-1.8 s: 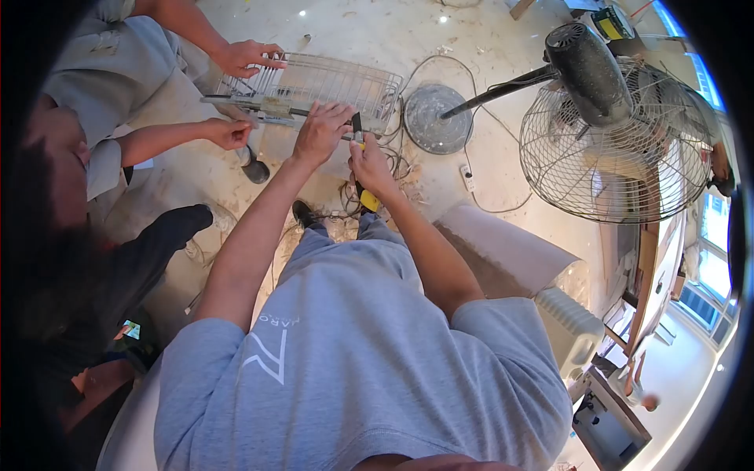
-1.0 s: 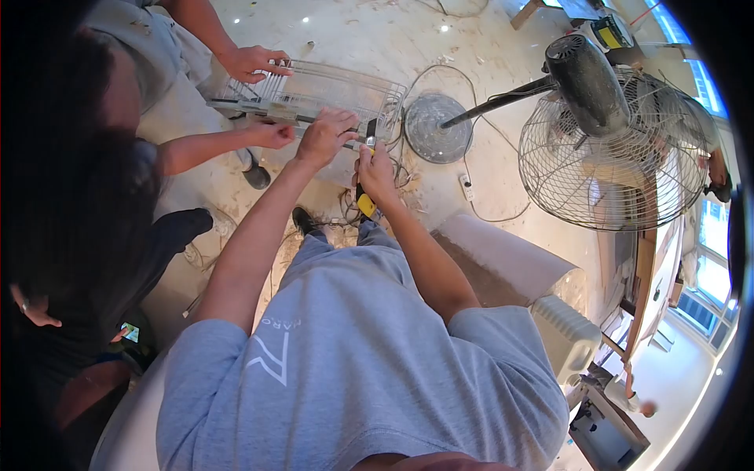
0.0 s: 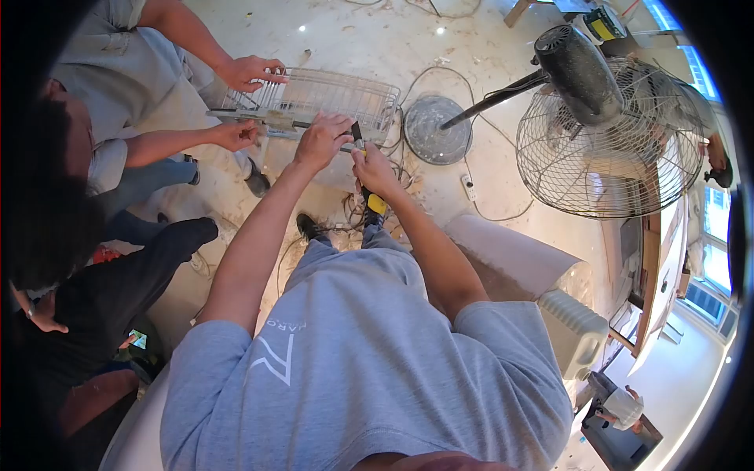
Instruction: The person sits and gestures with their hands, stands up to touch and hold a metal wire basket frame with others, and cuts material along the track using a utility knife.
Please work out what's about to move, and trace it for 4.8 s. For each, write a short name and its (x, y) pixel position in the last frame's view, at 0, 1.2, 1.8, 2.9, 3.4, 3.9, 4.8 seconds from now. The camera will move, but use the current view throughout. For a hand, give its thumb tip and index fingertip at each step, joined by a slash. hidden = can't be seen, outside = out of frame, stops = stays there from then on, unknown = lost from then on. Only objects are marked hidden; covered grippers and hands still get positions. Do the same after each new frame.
yellow and black utility knife: (365, 167) (396, 186) (414, 188) (437, 222) (445, 238) (441, 227) (444, 217)
left hand: (351, 138)/(354, 120) (340, 125)/(339, 122) (357, 158)/(347, 124) (335, 213)/(334, 221) (327, 225)/(327, 230) (321, 227)/(324, 230) (304, 208)/(309, 214)
right hand: (355, 149)/(359, 157) (394, 166)/(389, 166) (407, 169)/(407, 178) (426, 218)/(428, 213) (432, 237)/(438, 234) (429, 230)/(437, 224) (430, 209)/(434, 212)

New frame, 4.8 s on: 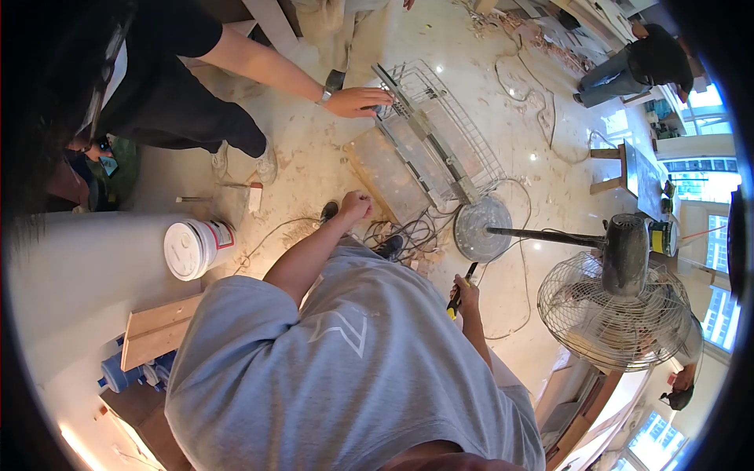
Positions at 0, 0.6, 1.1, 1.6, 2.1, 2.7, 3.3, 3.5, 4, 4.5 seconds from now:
yellow and black utility knife: (461, 290) (500, 192) stops
left hand: (373, 198)/(371, 206) (390, 127)/(398, 129) (392, 116)/(401, 113) stops
right hand: (456, 277)/(456, 281) (492, 177)/(501, 174) (495, 174)/(503, 169) (493, 175)/(499, 180) stops

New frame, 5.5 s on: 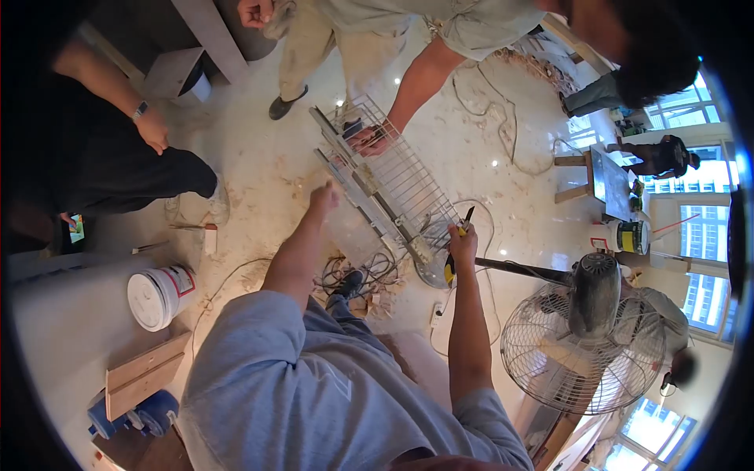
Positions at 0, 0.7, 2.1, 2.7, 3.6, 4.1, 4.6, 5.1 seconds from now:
yellow and black utility knife: (457, 243) (455, 238) (455, 238) (456, 239) (438, 315) (406, 291) (347, 231) (354, 210)
left hand: (329, 180)/(336, 189) (265, 288)/(260, 293) (273, 290)/(264, 285) (276, 294)/(267, 289) (312, 267)/(311, 271) (410, 300)/(411, 279) (350, 244)/(345, 218) (354, 225)/(349, 198)
right hand: (450, 225)/(461, 227) (449, 219)/(459, 221) (448, 219)/(458, 221) (447, 221)/(457, 222) (448, 291)/(439, 292) (419, 278)/(409, 272) (401, 265)/(403, 253) (383, 192)/(387, 182)

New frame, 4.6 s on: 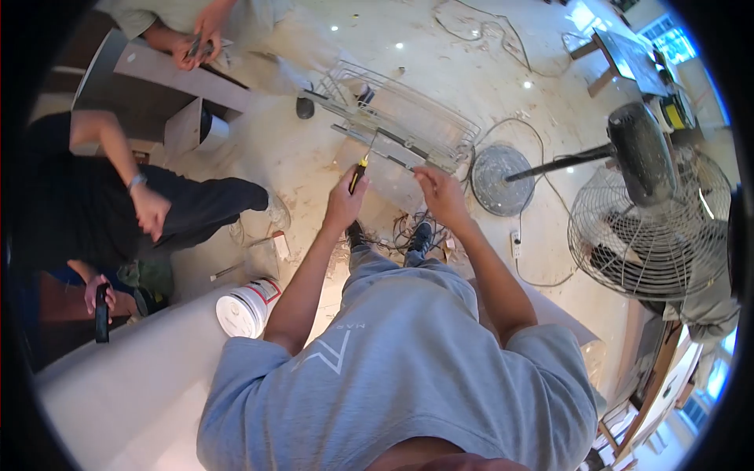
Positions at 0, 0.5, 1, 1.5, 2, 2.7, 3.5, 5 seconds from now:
yellow and black utility knife: (360, 168) (362, 149) (362, 143) (359, 140) (363, 165) (369, 175) (342, 174) (384, 92)
left hand: (366, 177)/(355, 159) (367, 161)/(354, 142) (369, 147)/(358, 131) (368, 140)/(355, 129) (343, 134)/(355, 140) (351, 155)/(370, 150) (332, 148)/(339, 141) (360, 125)/(344, 104)
right hand: (418, 177)/(418, 168) (380, 124)/(383, 116) (378, 119)/(380, 116) (385, 109)/(390, 102) (373, 174)/(368, 172) (373, 175)/(365, 179) (372, 152)/(372, 153) (360, 104)/(368, 103)

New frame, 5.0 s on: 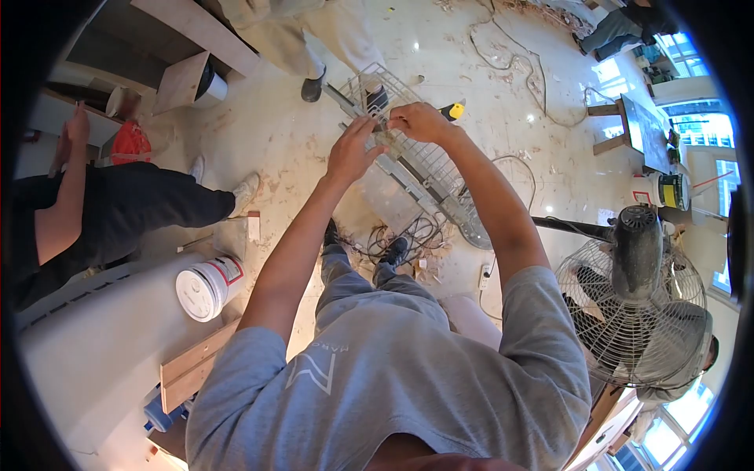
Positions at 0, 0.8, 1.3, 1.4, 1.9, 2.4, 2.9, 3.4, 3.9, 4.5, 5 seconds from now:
yellow and black utility knife: (418, 119) (419, 117) (417, 121) (417, 120) (418, 122) (419, 124) (425, 134) (424, 126) (429, 139) (425, 136) (431, 139)
right hand: (390, 125)/(397, 125) (390, 126)/(397, 125) (389, 129)/(397, 128) (387, 125)/(397, 125) (388, 129)/(397, 129) (390, 129)/(399, 130) (395, 139)/(405, 139) (392, 133)/(402, 133) (397, 144)/(408, 144) (396, 142)/(406, 141) (402, 144)/(410, 142)

